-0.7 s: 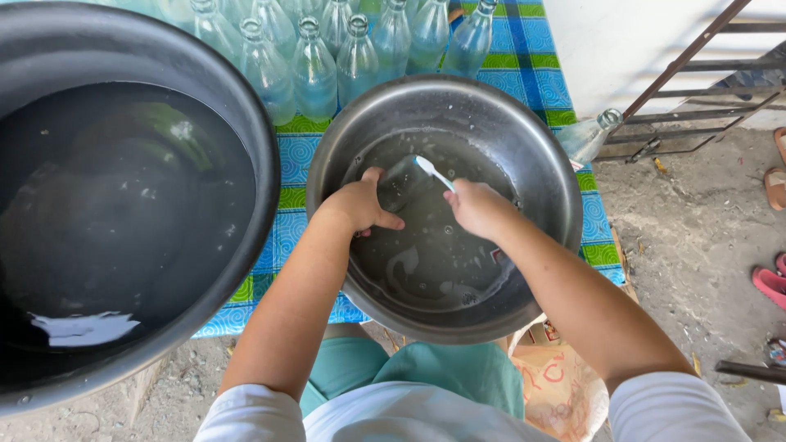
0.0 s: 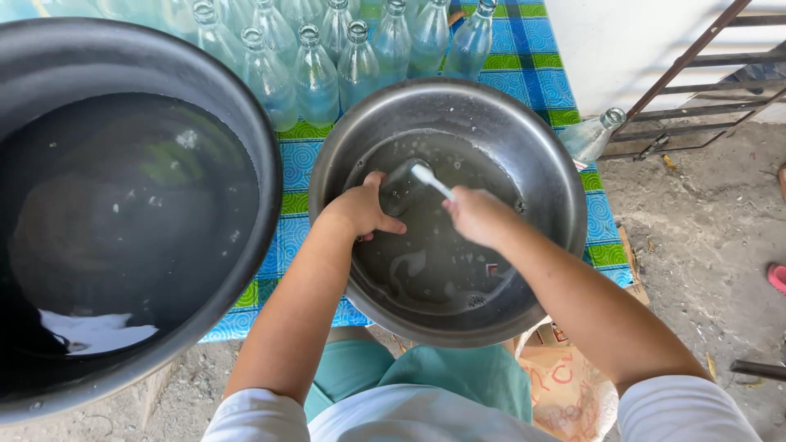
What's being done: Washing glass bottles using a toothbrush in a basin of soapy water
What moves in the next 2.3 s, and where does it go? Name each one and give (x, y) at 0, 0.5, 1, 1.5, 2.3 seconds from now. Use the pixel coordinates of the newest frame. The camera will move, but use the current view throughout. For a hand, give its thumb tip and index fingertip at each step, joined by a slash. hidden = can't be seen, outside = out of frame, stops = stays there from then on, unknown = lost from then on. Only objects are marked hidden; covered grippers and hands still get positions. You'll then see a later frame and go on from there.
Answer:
white and green toothbrush: (437, 185) (435, 186) (417, 203) (438, 181) (469, 172)
right hand: (451, 206)/(455, 211) (447, 208)/(453, 215) (431, 225)/(438, 233) (452, 204)/(459, 207) (474, 191)/(488, 185)

